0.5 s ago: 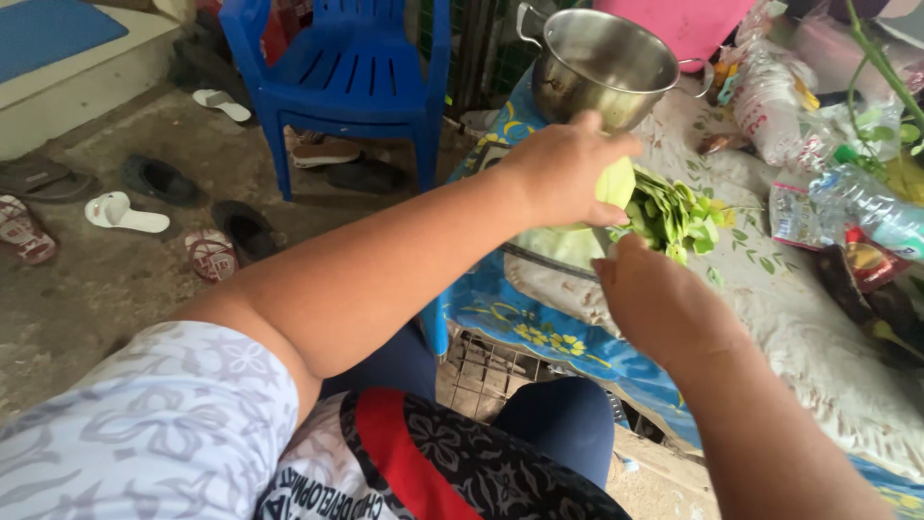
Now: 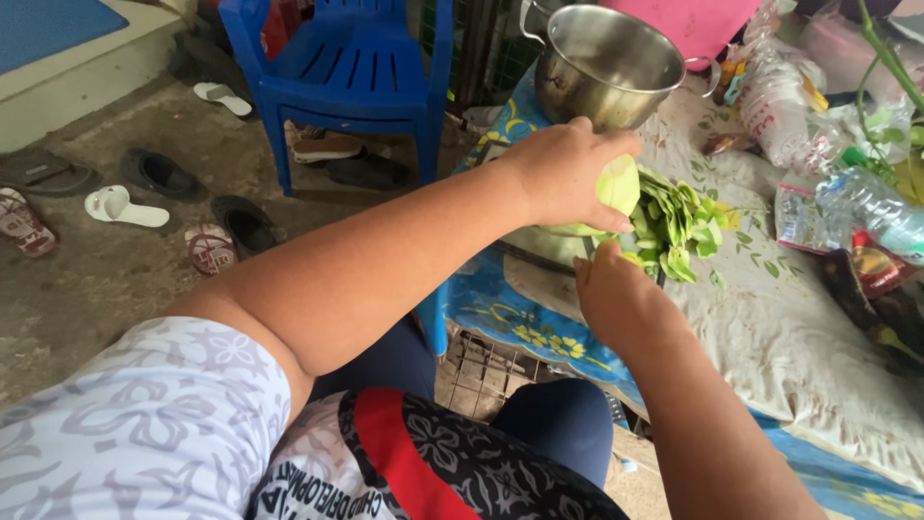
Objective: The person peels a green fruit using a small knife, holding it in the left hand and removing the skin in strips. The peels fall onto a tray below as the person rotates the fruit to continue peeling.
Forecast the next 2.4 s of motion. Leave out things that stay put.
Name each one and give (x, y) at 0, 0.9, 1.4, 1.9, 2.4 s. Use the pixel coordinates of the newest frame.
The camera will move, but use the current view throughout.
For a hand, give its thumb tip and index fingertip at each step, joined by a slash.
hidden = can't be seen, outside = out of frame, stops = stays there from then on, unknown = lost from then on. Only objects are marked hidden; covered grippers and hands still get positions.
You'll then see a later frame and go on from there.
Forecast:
peeled green fruit: (606, 192) (581, 187) (580, 183) (578, 182) (561, 187)
small knife: (591, 246) (603, 242) (598, 238) (608, 235) (589, 193)
left hand: (617, 234)/(633, 154) (623, 197)/(618, 126) (620, 183)/(610, 122) (606, 150)/(595, 125) (614, 162)/(596, 134)
right hand: (582, 278)/(600, 266) (605, 282)/(635, 284) (603, 284)/(604, 263) (608, 265)/(634, 269) (586, 215)/(613, 232)

